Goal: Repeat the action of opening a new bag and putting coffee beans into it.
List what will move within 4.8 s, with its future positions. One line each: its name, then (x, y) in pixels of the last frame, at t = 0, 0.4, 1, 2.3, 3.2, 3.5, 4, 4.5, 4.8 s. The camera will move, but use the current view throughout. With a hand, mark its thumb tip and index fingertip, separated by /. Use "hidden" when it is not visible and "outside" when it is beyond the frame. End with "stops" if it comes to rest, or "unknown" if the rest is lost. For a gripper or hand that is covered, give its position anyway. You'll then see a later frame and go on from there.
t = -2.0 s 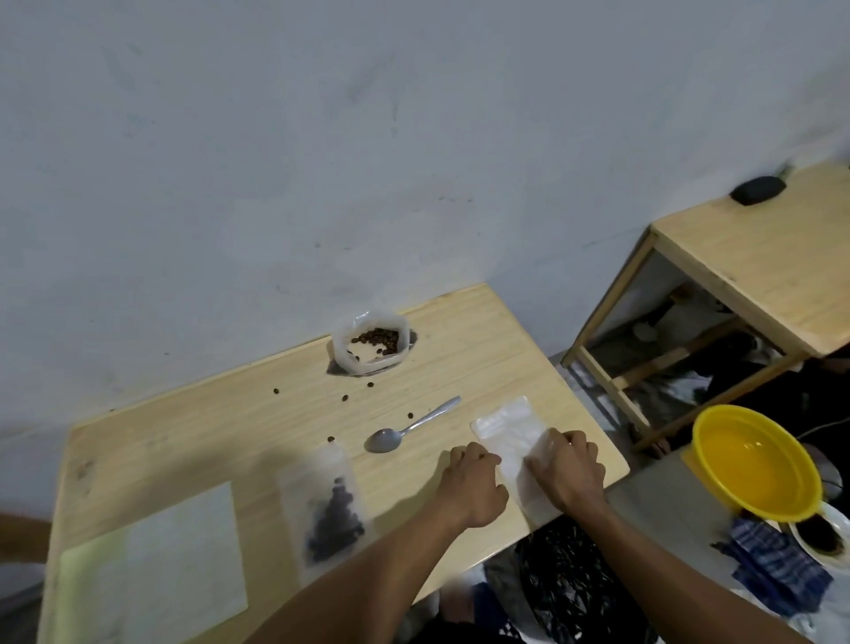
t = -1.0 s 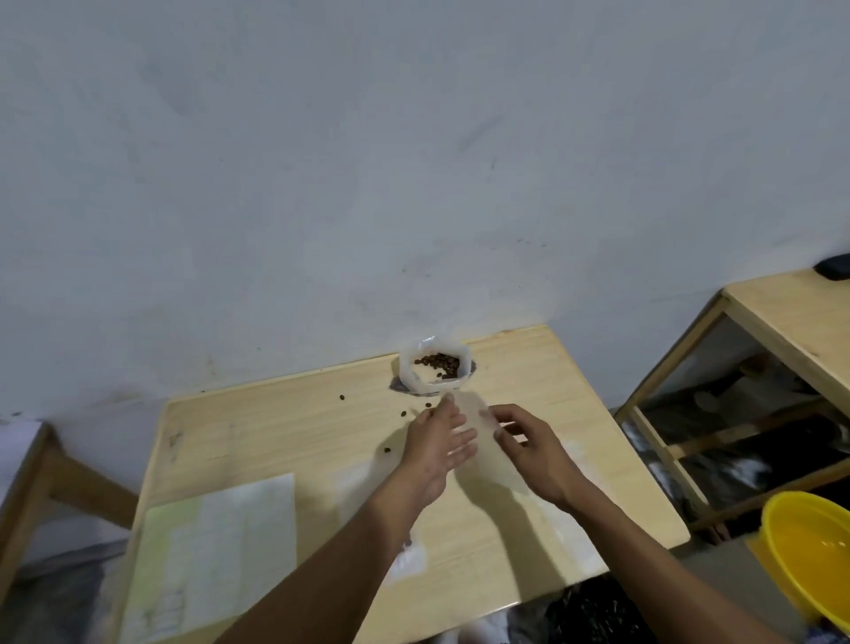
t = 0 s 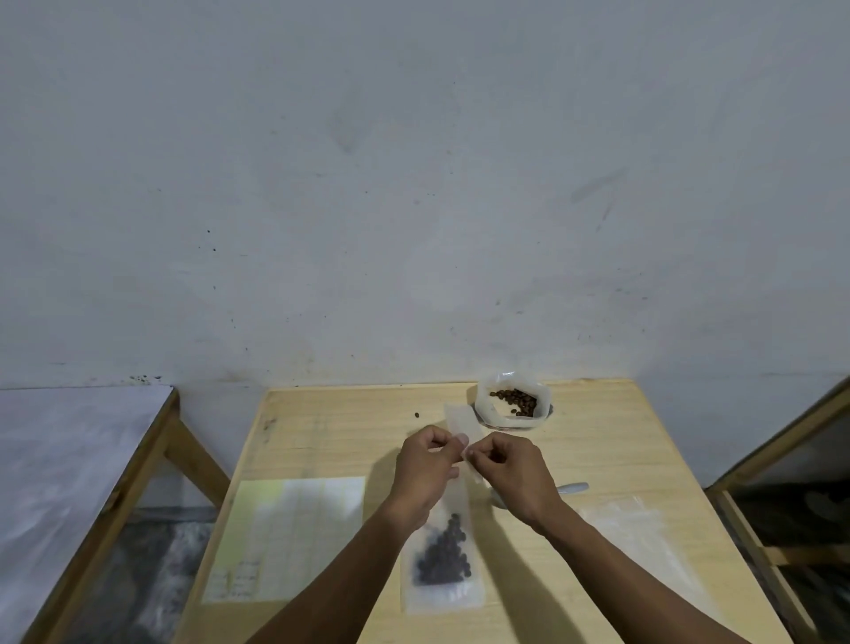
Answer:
translucent zip bag: (465, 432) (456, 429) (464, 435) (484, 453) (464, 450) (459, 448) (451, 424) (492, 410) (498, 412)
metal spoon: (558, 491) (558, 491) (558, 491) (558, 491) (527, 494) (527, 496) (539, 392) (555, 375) (552, 386)
left hand: (465, 433)/(460, 448) (456, 444)/(450, 455) (460, 455)/(454, 414) (478, 473)/(474, 419) (473, 474)/(447, 425) (470, 472)/(444, 422) (460, 442)/(437, 399) (498, 430)/(481, 388) (504, 431)/(491, 387)
right hand: (470, 453)/(471, 465) (487, 438)/(485, 449) (498, 430)/(498, 440) (506, 446)/(498, 446) (556, 491)/(550, 485) (554, 495)/(550, 494) (570, 413)/(561, 406) (567, 396)/(561, 380) (568, 405)/(560, 396)

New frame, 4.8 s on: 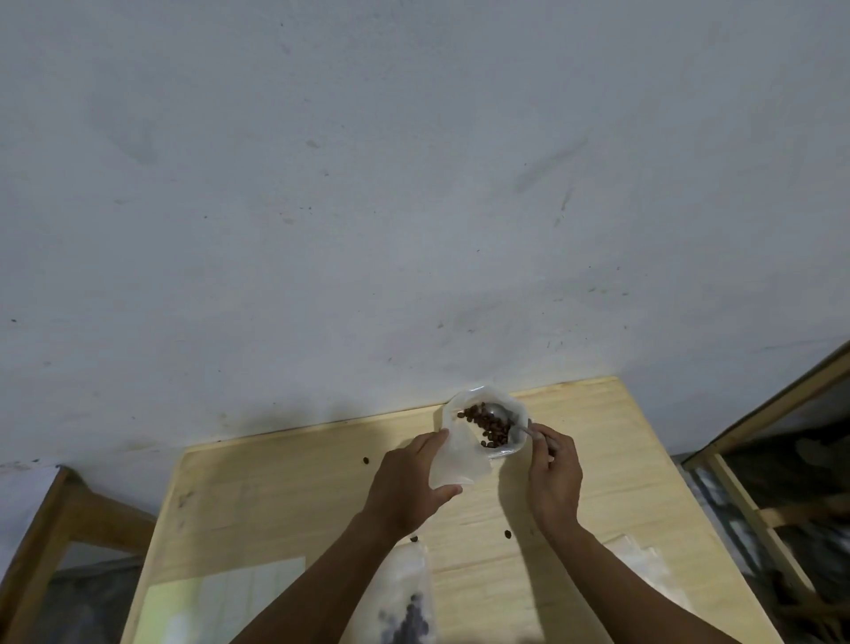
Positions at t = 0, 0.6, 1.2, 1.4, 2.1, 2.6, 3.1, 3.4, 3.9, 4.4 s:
translucent zip bag: (456, 459) (457, 462) (443, 453) (445, 454) (438, 456) (455, 456) (463, 459) (461, 461) (451, 459) (441, 454)
metal spoon: (517, 425) (516, 447) (509, 439) (502, 455) (506, 438) (525, 422) (542, 454) (546, 456) (520, 439) (472, 456)
left hand: (463, 485)/(445, 425) (464, 489)/(447, 428) (450, 480)/(424, 422) (453, 475)/(427, 417) (445, 478)/(420, 419) (461, 492)/(447, 431) (468, 482)/(454, 423) (466, 487)/(452, 426) (457, 481)/(434, 420) (451, 483)/(423, 423)
right hand: (541, 437)/(530, 425) (527, 448)/(510, 443) (556, 428)/(539, 419) (551, 430)/(533, 425) (555, 411)/(538, 405) (557, 423)/(542, 416) (565, 448)/(546, 453) (571, 457)/(551, 454) (569, 431)/(551, 428) (512, 424)/(496, 423)

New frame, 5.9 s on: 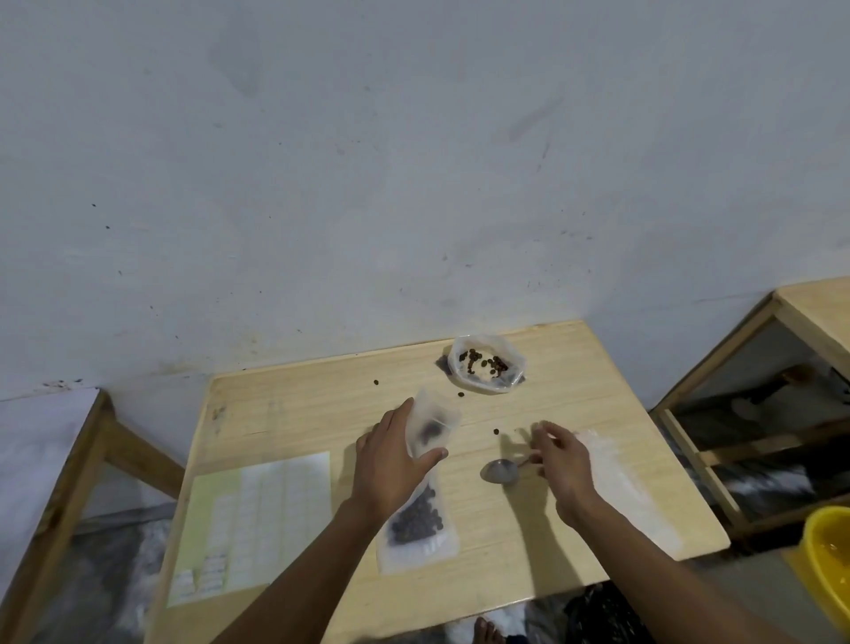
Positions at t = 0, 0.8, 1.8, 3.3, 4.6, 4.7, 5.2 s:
translucent zip bag: (430, 425) (435, 444) (427, 448) (406, 449) (402, 496) (403, 500) (417, 509)
left hand: (446, 445)/(409, 395) (437, 435)/(420, 414) (410, 407)/(409, 413) (381, 421)/(376, 423) (398, 521)/(367, 468) (399, 524)/(366, 472) (400, 501)/(371, 465)
right hand: (534, 426)/(538, 424) (454, 397)/(445, 408) (433, 408)/(440, 409) (434, 409)/(433, 411) (429, 519)/(430, 451) (431, 523)/(426, 467) (443, 500)/(450, 454)

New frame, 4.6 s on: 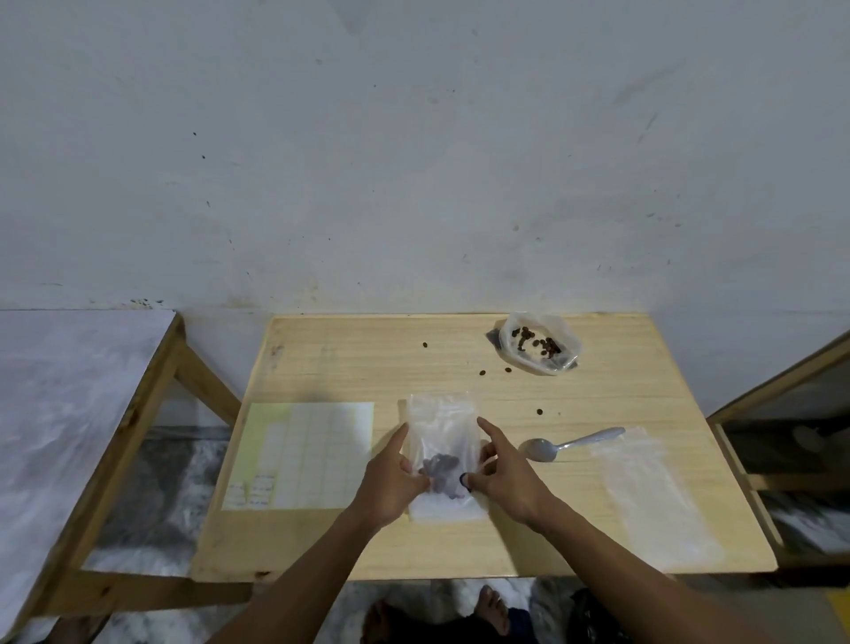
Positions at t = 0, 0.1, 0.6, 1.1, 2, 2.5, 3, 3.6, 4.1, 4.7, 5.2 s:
translucent zip bag: (444, 454) (444, 458) (455, 472) stops
translucent zip bag: (655, 498) (655, 498) (655, 498) (662, 474) (697, 446) (612, 356) (539, 349) (546, 367) (560, 375) (555, 375) (560, 381)
left hand: (435, 477)/(411, 423) (435, 480)/(408, 427) (439, 459)/(414, 421) (597, 486)/(592, 462) (625, 466)/(623, 450) (545, 332)/(558, 341) (518, 354)/(520, 364) (504, 384)/(500, 396) (519, 382)/(514, 343) (534, 403)/(510, 330) (530, 405)/(505, 340)
right hand: (465, 481)/(475, 418) (467, 485)/(468, 433) (481, 466)/(493, 425) (636, 495)/(658, 469) (697, 460)/(688, 442) (581, 411)/(569, 364) (532, 356)/(519, 363) (557, 358)/(546, 375) (564, 356)/(550, 359) (560, 358)/(549, 364) (562, 363)/(552, 366)

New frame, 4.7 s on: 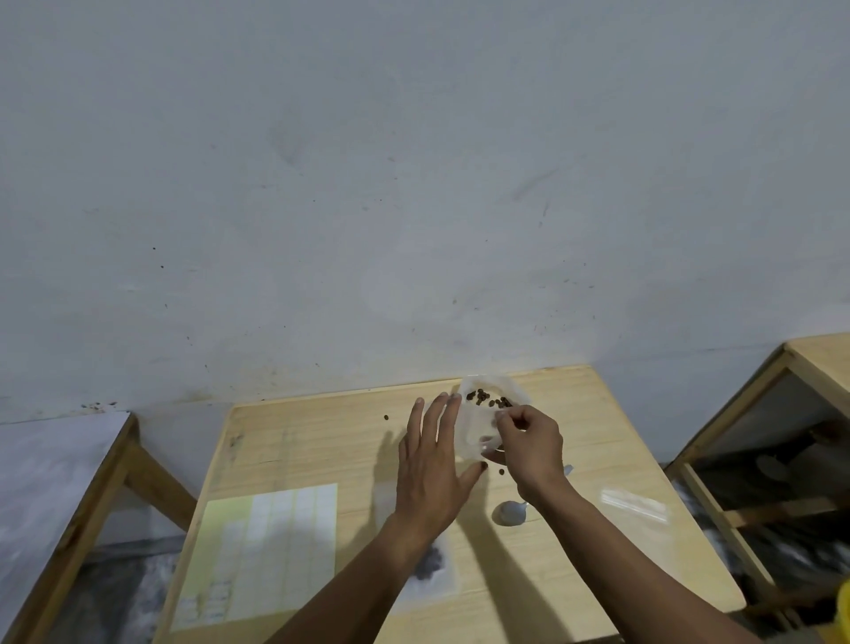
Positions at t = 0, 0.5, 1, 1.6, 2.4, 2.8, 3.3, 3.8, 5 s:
translucent zip bag: (475, 433) (479, 440) (478, 445) (478, 430) (448, 449) (440, 448) (444, 414) (477, 430) (466, 427)
metal spoon: (521, 505) (521, 505) (521, 505) (521, 505) (527, 500) (512, 499) (528, 396) (517, 384) (501, 394)
left hand: (485, 463)/(454, 395) (482, 466)/(452, 405) (510, 480)/(446, 404) (472, 456)/(457, 414) (458, 476)/(429, 435) (449, 474)/(419, 435) (450, 437)/(424, 408) (476, 448)/(471, 407) (461, 446)/(459, 400)
right hand: (503, 416)/(494, 423) (506, 420)/(498, 424) (498, 422)/(494, 427) (501, 416)/(498, 418) (540, 495)/(534, 491) (542, 497)/(534, 501) (560, 392)/(555, 387) (539, 389)/(530, 377) (511, 405)/(498, 397)

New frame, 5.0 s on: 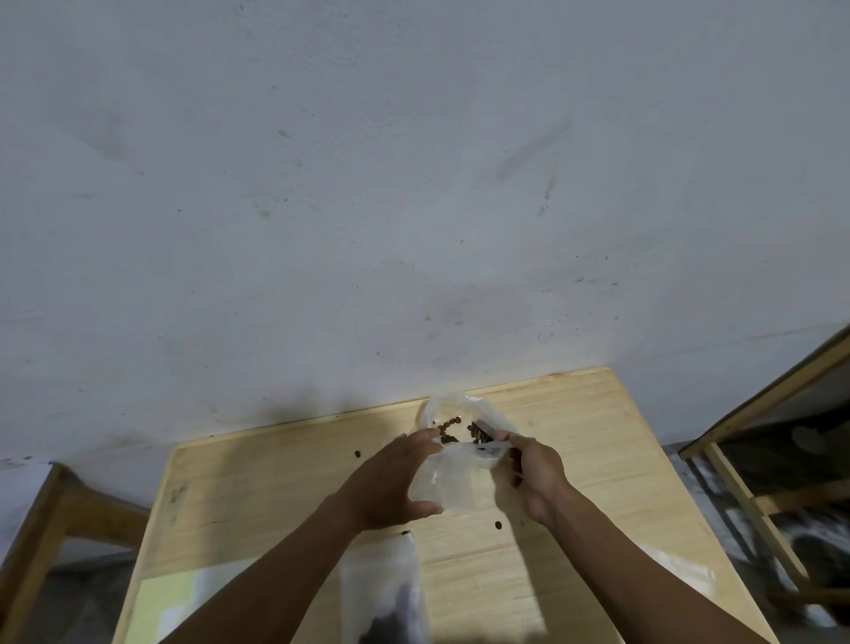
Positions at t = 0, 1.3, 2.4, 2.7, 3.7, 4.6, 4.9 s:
translucent zip bag: (450, 478) (436, 448) (460, 483) (461, 470) (464, 480) (442, 454) (441, 469)
metal spoon: (494, 434) (515, 409) (512, 416) (519, 447) (510, 449) (500, 442) (472, 466)
left hand: (443, 506)/(442, 440) (441, 483)/(422, 422) (457, 510)/(453, 449) (466, 497)/(452, 440) (462, 508)/(459, 444) (460, 490)/(429, 430) (454, 508)/(416, 445)
right hand: (508, 442)/(490, 440) (556, 403)/(537, 399) (550, 426)/(535, 419) (541, 441)/(523, 442) (528, 456)/(511, 448) (545, 422)/(522, 426) (510, 441)/(486, 446)

